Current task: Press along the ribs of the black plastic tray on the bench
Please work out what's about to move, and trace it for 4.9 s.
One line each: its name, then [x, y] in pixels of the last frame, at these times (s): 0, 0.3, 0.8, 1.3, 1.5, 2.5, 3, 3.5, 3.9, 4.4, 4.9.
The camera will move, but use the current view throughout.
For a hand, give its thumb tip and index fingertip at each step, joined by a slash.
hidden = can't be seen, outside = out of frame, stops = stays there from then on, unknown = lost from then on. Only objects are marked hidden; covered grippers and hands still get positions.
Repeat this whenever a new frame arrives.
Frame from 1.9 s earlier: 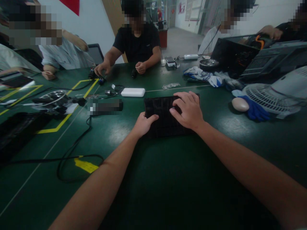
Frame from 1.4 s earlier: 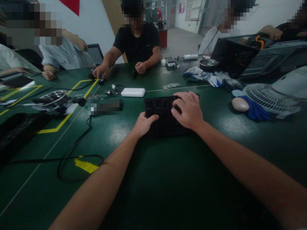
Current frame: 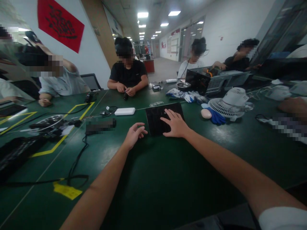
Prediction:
black ribbed plastic tray: [165, 119] [180, 109] [187, 103] [188, 103] [188, 103] [190, 97] [194, 100] [190, 102] [195, 89] [184, 107] [178, 103]
left hand: [145, 127]/[144, 125] [145, 127]/[144, 125] [146, 127]/[145, 126] [146, 128]/[146, 128] [146, 128]/[146, 128] [147, 129]/[147, 128] [148, 129]/[148, 129] [149, 130]/[148, 129] [149, 130]/[149, 130] [149, 131]/[149, 130] [147, 128]/[147, 126]
right hand: [164, 134]/[161, 118] [177, 121]/[175, 108] [185, 114]/[183, 103] [171, 112]/[180, 104] [173, 114]/[178, 106] [191, 109]/[192, 103] [195, 109]/[194, 101] [192, 111]/[186, 106] [193, 104]/[194, 100] [190, 106]/[189, 106] [181, 105]/[180, 101]

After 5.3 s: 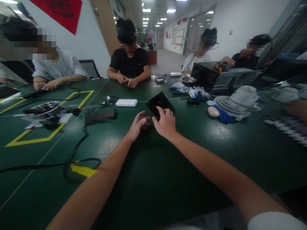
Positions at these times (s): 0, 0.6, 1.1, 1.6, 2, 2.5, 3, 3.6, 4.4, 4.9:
black ribbed plastic tray: [161, 107] [155, 122] [156, 122] [155, 122] [155, 123] [157, 122] [157, 123] [157, 124] [164, 118] [158, 115]
left hand: [146, 118]/[146, 113] [146, 120]/[143, 116] [146, 122]/[142, 117] [146, 122]/[141, 117] [145, 121]/[141, 117] [146, 122]/[142, 117] [146, 122]/[142, 118] [146, 122]/[143, 118] [156, 117]/[145, 108] [149, 115]/[155, 111]
right hand: [153, 118]/[155, 107] [184, 112]/[184, 108] [190, 109]/[192, 107] [190, 108]/[190, 108] [183, 113]/[181, 113] [184, 112]/[182, 113] [184, 117]/[181, 117] [171, 119]/[169, 114] [182, 107]/[165, 113] [163, 124]/[159, 111]

